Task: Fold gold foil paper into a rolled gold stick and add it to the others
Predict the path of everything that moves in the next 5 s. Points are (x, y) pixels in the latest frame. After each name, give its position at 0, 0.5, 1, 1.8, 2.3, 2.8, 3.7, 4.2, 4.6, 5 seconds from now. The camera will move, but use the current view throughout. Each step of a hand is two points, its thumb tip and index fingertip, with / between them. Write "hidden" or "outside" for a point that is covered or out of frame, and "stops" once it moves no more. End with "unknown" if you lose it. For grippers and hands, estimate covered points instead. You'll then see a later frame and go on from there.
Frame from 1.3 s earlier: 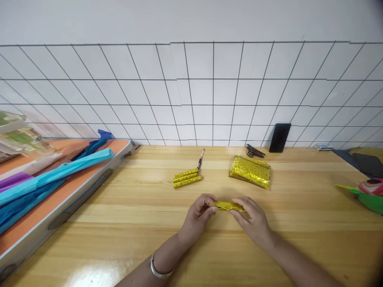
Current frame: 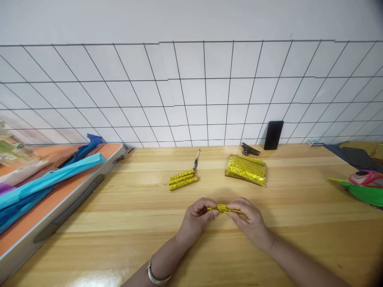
folded gold foil stick: (224, 208) (224, 209) (223, 210) (223, 210) (223, 211) (226, 204) (225, 203) (224, 202) (223, 202) (220, 199)
left hand: (217, 212)/(216, 209) (217, 213)/(215, 209) (219, 215)/(218, 214) (218, 213)/(215, 210) (217, 214)/(214, 213) (211, 205)/(208, 205) (210, 204)/(209, 202) (208, 202)/(207, 201) (208, 201)/(207, 200) (206, 200)/(200, 198)
right hand: (232, 213)/(228, 209) (231, 212)/(229, 208) (230, 214)/(227, 210) (231, 215)/(226, 212) (231, 216)/(226, 211) (235, 208)/(234, 199) (236, 207)/(233, 202) (236, 207)/(235, 199) (236, 206)/(235, 198) (236, 205)/(238, 201)

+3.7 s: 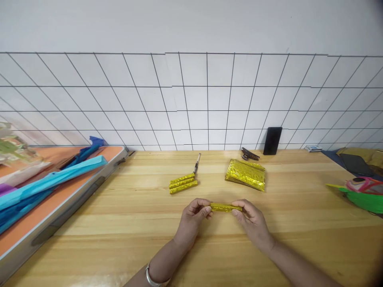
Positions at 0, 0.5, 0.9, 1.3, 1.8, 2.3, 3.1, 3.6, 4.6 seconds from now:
folded gold foil stick: (226, 207) (224, 206) (223, 206) (220, 202) (218, 200) (219, 201) (219, 199) (218, 202) (221, 202)
left hand: (210, 207)/(209, 206) (209, 205)/(208, 204) (208, 205)/(207, 204) (207, 203)/(201, 202) (205, 202)/(200, 202) (204, 201)/(204, 203) (205, 202)/(204, 201) (204, 201)/(199, 199) (207, 204)/(210, 198)
right hand: (236, 211)/(233, 206) (236, 211)/(235, 203) (236, 210)/(235, 202) (236, 209)/(238, 205) (237, 209)/(236, 208) (238, 208)/(237, 207) (237, 207)/(236, 208) (234, 210)/(233, 209) (238, 202)/(236, 202)

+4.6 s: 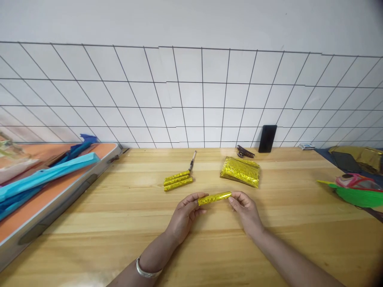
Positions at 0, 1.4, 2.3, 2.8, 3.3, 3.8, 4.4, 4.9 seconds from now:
folded gold foil stick: (214, 199) (215, 201) (214, 201) (211, 203) (213, 204) (215, 206) (214, 211) (213, 211)
left hand: (200, 200)/(204, 194) (203, 205)/(205, 199) (198, 199)/(202, 190) (203, 204)/(203, 197) (206, 209)/(206, 200) (207, 211)/(211, 205) (209, 214)/(213, 209) (209, 216)/(211, 211)
right hand: (232, 198)/(230, 198) (236, 197)/(233, 198) (228, 204)/(224, 200) (228, 207)/(224, 202) (225, 210)/(222, 200) (225, 211)/(221, 202) (222, 219)/(215, 209) (222, 217)/(217, 211)

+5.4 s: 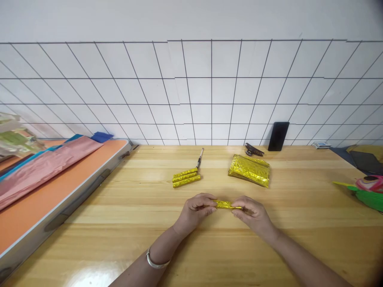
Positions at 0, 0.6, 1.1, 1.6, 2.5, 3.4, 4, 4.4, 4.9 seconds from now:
left hand: (215, 210)/(216, 206) (214, 206)/(215, 201) (217, 209)/(217, 199) (221, 213)/(222, 208) (214, 202)/(213, 198) (216, 206)/(214, 195) (214, 206)/(214, 196) (213, 209)/(215, 201) (213, 208)/(214, 201)
right hand: (235, 212)/(233, 208) (237, 209)/(236, 199) (234, 211)/(231, 200) (232, 214)/(227, 209) (240, 199)/(238, 197) (236, 202)/(235, 198) (232, 212)/(230, 203) stops

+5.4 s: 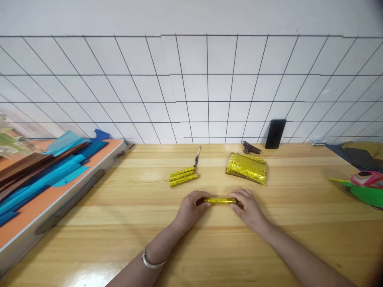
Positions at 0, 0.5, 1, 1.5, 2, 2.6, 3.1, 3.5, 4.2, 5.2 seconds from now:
folded gold foil stick: (219, 201) (220, 202) (221, 202) (218, 202) (189, 175) (186, 182) (189, 181) (183, 187) stops
left hand: (209, 204)/(210, 196) (217, 215)/(222, 196) (217, 216)/(223, 198) (212, 207)/(218, 199) (184, 179)/(185, 175) (176, 178)/(178, 171) (188, 185)/(191, 182) (201, 199)/(206, 197) (202, 202)/(206, 203) (202, 200)/(206, 202)
right hand: (233, 203)/(228, 197) (228, 211)/(221, 197) (229, 211)/(222, 199) (237, 196)/(233, 195) (236, 197)/(233, 195) (235, 198)/(231, 197) (235, 198)/(231, 198) (238, 198)/(233, 196) (251, 185)/(250, 175) (259, 179)/(255, 177)

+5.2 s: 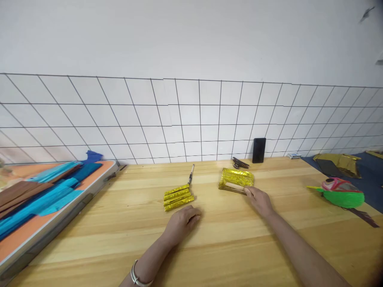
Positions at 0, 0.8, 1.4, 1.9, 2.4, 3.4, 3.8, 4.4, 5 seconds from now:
gold foil sheet: (237, 179) (236, 180) (236, 179) (258, 164) (214, 215) (213, 217) (217, 219) (218, 220) (227, 206)
left hand: (198, 216)/(201, 217) (198, 216)/(201, 216) (198, 216)/(201, 216) (197, 214)/(199, 217) (182, 205)/(186, 204) (218, 244)/(216, 215) (207, 219)/(205, 203) (204, 213)/(203, 212) (215, 219)/(223, 214)
right hand: (248, 190)/(244, 189) (247, 194)/(242, 187) (251, 191)/(246, 181) (270, 182)/(270, 171) (232, 227)/(223, 211) (217, 230)/(216, 207) (231, 230)/(228, 207) (234, 225)/(232, 201) (249, 205)/(245, 198)

